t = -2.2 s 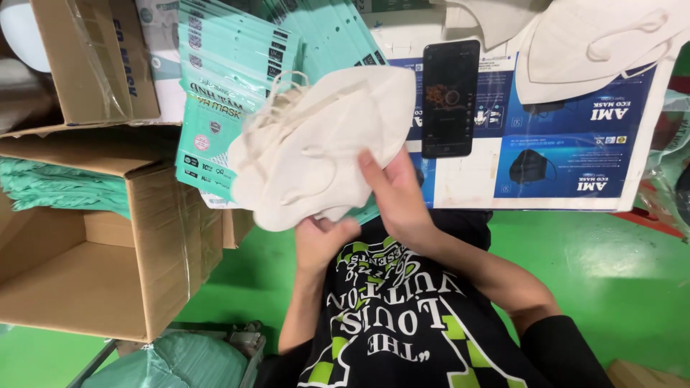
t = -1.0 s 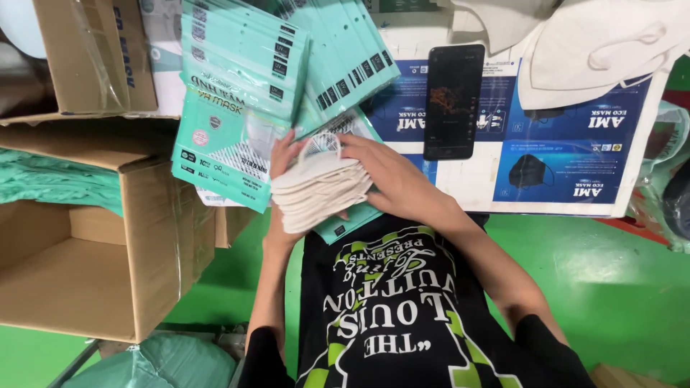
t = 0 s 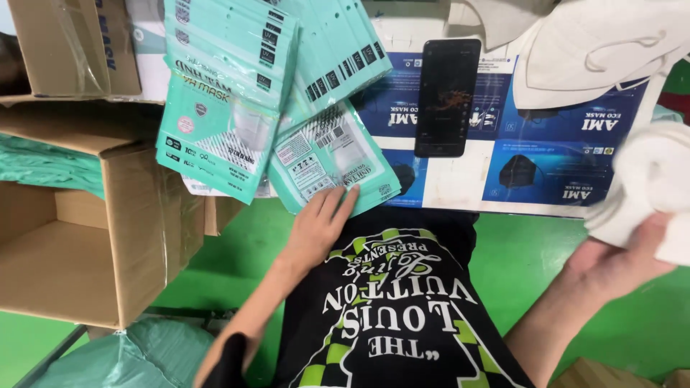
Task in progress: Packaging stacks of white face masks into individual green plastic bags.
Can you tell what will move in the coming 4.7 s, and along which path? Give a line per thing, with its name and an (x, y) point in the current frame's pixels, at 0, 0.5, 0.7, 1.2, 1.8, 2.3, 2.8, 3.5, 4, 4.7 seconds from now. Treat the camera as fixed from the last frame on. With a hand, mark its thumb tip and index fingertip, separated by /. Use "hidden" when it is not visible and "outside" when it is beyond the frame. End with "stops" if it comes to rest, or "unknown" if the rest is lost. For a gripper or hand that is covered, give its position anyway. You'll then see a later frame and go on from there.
stack of white face masks: (647, 194) (622, 191) (616, 189) (586, 188) (414, 219) (365, 206) (311, 191) (332, 211) (353, 231) (357, 227)
green plastic mask bag: (332, 162) (332, 162) (332, 162) (326, 161) (327, 175) (291, 186) (281, 174) (339, 223) (375, 241) (385, 241)
left hand: (337, 219)/(353, 186) (342, 216)/(350, 188) (345, 212)/(346, 195) (340, 215)/(346, 193) (338, 240)/(348, 213) (328, 200)/(321, 185) (344, 229)/(350, 211) (354, 248)/(353, 217) (394, 268)/(411, 258) (401, 267)/(411, 253)
right hand: (646, 212)/(681, 192) (605, 210)/(643, 188) (598, 208)/(637, 186) (569, 206)/(606, 183) (425, 239)/(437, 207) (366, 212)/(363, 190) (343, 216)/(334, 169) (388, 238)/(373, 223) (427, 262)/(438, 268) (441, 241)/(440, 233)

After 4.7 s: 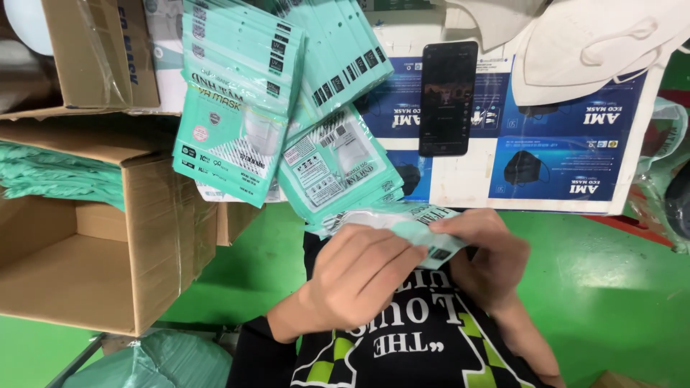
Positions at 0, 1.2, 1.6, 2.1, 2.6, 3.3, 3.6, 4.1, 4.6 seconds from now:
stack of white face masks: (367, 223) (168, 12) hidden hidden hidden hidden hidden hidden hidden
stack of white face masks: (593, 51) (593, 51) (593, 51) (593, 51) (620, 72) (549, 197) (531, 201) (534, 167) (599, 153)
green plastic mask bag: (394, 232) (139, 6) hidden hidden hidden hidden hidden hidden hidden
left hand: (410, 258)/(419, 242) (194, 100)/(174, 80) outside (546, 123)/(562, 72) (564, 138)/(564, 60) (539, 216)/(590, 156) (529, 220)/(575, 159) (500, 218)/(507, 181) (340, 217)/(347, 185)
right hand: (450, 239)/(448, 228) (494, 194)/(515, 166) (530, 177)/(540, 156) (617, 72)/outside (630, 100)/outside (538, 209)/(588, 177) (533, 194)/(577, 170) (533, 194)/(533, 167) (576, 174)/(610, 146)

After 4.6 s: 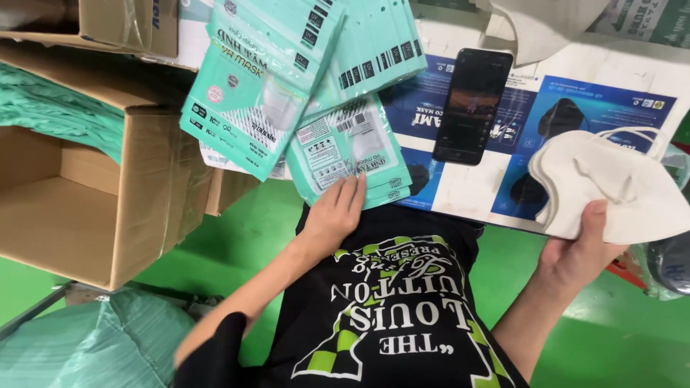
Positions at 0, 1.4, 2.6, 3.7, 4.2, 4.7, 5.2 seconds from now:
stack of white face masks: (609, 189) (456, 192) (362, 168) (375, 217) (396, 233) (418, 248) (397, 150)
green plastic mask bag: (345, 149) (341, 163) (364, 174) (393, 222) (406, 223) (429, 245) (399, 148)
left hand: (347, 207)/(362, 175) (394, 207)/(395, 184) (395, 229)/(399, 214) (427, 273)/(444, 256) (403, 248)/(419, 246) (371, 214)/(373, 207) (368, 154)/(365, 137)
right hand: (594, 203)/(630, 182) (434, 205)/(443, 174) (399, 195)/(405, 178) (459, 260)/(470, 265) (461, 230)/(491, 228) (483, 247)/(533, 245) (559, 142)/(577, 122)

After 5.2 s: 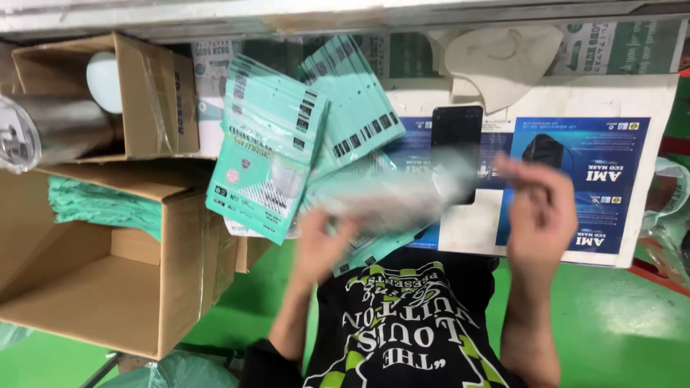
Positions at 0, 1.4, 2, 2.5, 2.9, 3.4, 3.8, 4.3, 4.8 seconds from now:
stack of white face masks: (502, 63) (458, 57) (446, 99) (351, 233) (347, 233) (351, 218) (548, 214) (497, 256) (477, 314)
green plastic mask bag: (361, 183) (361, 183) (361, 183) (361, 183) (361, 183) (361, 183) (361, 183) (355, 209) (370, 219)
left hand: (352, 216)/(349, 200) (461, 62)/(444, 40) (443, 116)/(399, 53) (365, 256)/(315, 193) (358, 248)/(335, 203) (372, 248)/(370, 230) (382, 245)/(382, 223) (380, 253)/(387, 225) (381, 266)/(386, 244)
right hand: (517, 188)/(527, 170) (481, 68)/(505, 44) (498, 91)/(494, 78) (379, 237)/(374, 192) (374, 237)/(364, 198) (392, 242)/(404, 197) (534, 231)/(573, 206) (497, 275)/(526, 242) (490, 292)/(495, 265)

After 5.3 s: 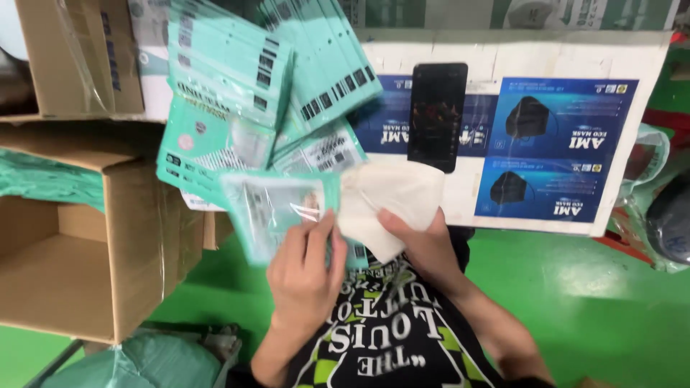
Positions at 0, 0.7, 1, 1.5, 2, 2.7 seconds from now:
stack of white face masks: (388, 203) (320, 204) (292, 172) hidden hidden hidden
green plastic mask bag: (291, 216) (279, 186) (303, 157) (355, 237) (371, 233) (395, 237)
left hand: (334, 226)/(329, 208) (342, 229)/(349, 209) (347, 236)/(355, 211) (355, 250)/(351, 226) (364, 243)/(371, 230) (370, 268)/(378, 252)
right hand: (381, 221)/(384, 196) (344, 220)/(337, 172) (335, 210)/(341, 169) (396, 236)/(379, 219) (390, 247)/(389, 223) (406, 259)/(411, 264)

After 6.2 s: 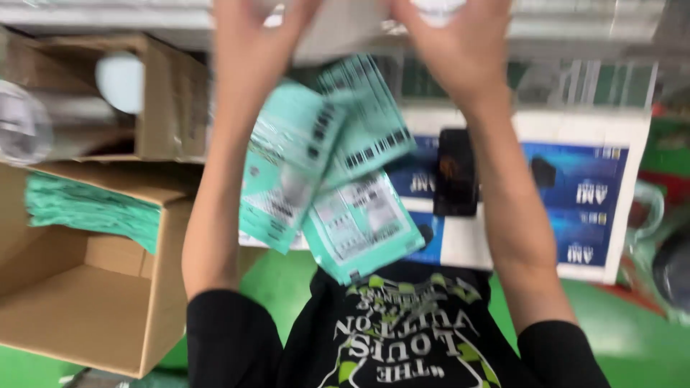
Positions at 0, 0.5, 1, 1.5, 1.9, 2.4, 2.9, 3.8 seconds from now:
stack of white face masks: hidden (368, 252) (352, 239) (396, 237) (565, 241) (477, 278) (446, 252) (429, 247)
green plastic mask bag: (361, 224) (361, 224) (361, 224) (361, 224) (361, 224) (367, 211) (340, 234) (345, 233)

